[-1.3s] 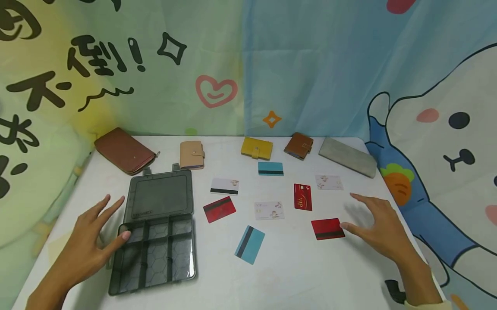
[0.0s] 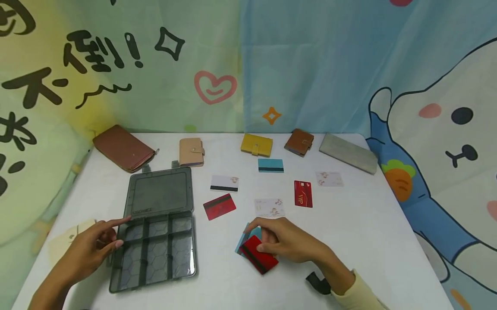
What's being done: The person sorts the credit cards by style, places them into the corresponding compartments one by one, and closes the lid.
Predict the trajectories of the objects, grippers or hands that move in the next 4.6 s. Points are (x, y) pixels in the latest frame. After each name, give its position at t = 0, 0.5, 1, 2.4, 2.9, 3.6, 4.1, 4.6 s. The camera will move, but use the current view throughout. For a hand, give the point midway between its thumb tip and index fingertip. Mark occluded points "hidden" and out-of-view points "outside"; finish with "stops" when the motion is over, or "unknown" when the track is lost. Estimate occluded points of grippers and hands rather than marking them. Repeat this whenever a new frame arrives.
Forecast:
red card with black stripe: (259, 255) (187, 252) (182, 257) (182, 257) hidden hidden hidden hidden
red card with black stripe: (220, 207) (220, 207) (220, 207) (195, 237) (181, 257) (178, 263) stops
right hand: (257, 239) (198, 236) (199, 221) (203, 219) (191, 239) (220, 193) (261, 177) (307, 177)

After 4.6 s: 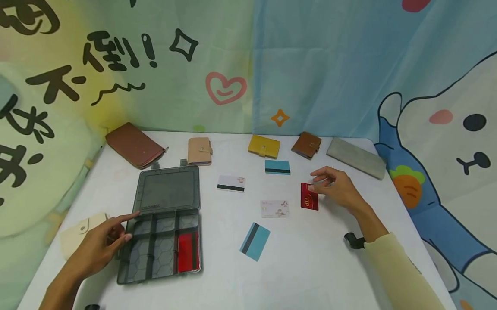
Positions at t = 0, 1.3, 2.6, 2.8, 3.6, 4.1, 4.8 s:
white floral card: hidden (320, 184) (184, 241) (171, 246) (163, 258) stops
right hand: (314, 180) (327, 173) (197, 224) (184, 230) (206, 204) (254, 166) (276, 168)

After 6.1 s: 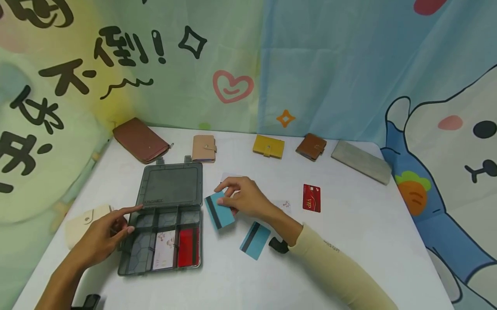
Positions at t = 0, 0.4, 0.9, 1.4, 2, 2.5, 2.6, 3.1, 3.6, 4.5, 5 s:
blue card with black stripe: (220, 210) (172, 235) (142, 250) stops
red VIP card: (311, 198) (311, 198) (311, 198) (311, 198) (311, 198) (311, 198) (311, 198) (313, 198) (291, 193) (194, 241) (189, 249)
right hand: (223, 196) (184, 216) (159, 230) (172, 232) (236, 220) (293, 193) (301, 191) (316, 193) (294, 181) (204, 225) (209, 214)

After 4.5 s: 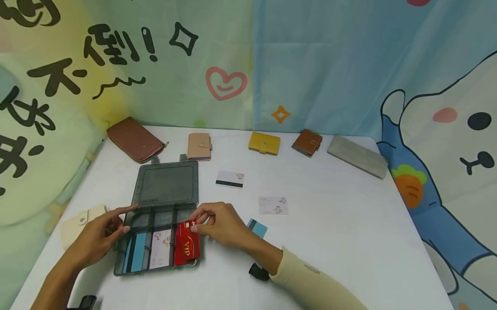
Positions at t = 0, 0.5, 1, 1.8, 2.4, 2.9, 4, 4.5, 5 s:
red VIP card: (188, 240) (183, 250) stops
white card with black stripe: (230, 179) (230, 179) (225, 180) (231, 201) (193, 223) (159, 248) stops
blue card with black stripe: (257, 228) (257, 228) (257, 228) (257, 228) (257, 228) (257, 228) (251, 243) (221, 244) (162, 247)
right hand: (199, 223) (204, 213) (226, 179) (231, 190) (202, 207) (178, 230) (255, 242) (222, 228) (174, 230)

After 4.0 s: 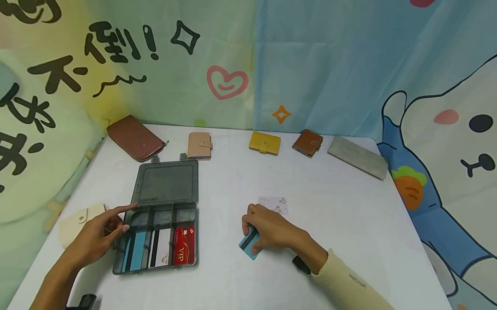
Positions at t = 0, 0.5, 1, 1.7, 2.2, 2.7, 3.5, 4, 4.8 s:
blue card with black stripe: (251, 243) (219, 248) (157, 253) (131, 250) stops
white floral card: (273, 204) (273, 204) (273, 204) (273, 204) (269, 206) (267, 207) (193, 236) (160, 248) (160, 248)
right hand: (255, 242) (222, 228) (174, 229) (176, 225) (256, 200) (272, 206) (204, 220) (179, 227) (202, 182)

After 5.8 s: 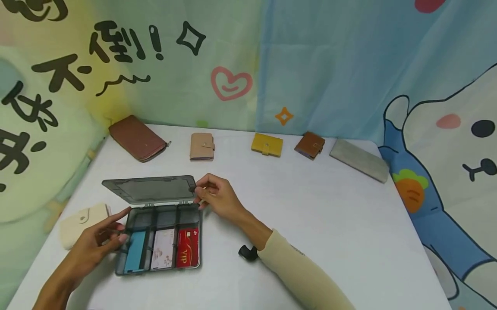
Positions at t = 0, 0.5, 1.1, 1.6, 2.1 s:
gray plastic compartment box with lid: (159, 225) (180, 222) (202, 204) (203, 203) (206, 202)
left hand: (139, 221) (155, 208) (174, 199) (196, 214) (201, 213)
right hand: (203, 188) (220, 182) (224, 209) (222, 214) (225, 214)

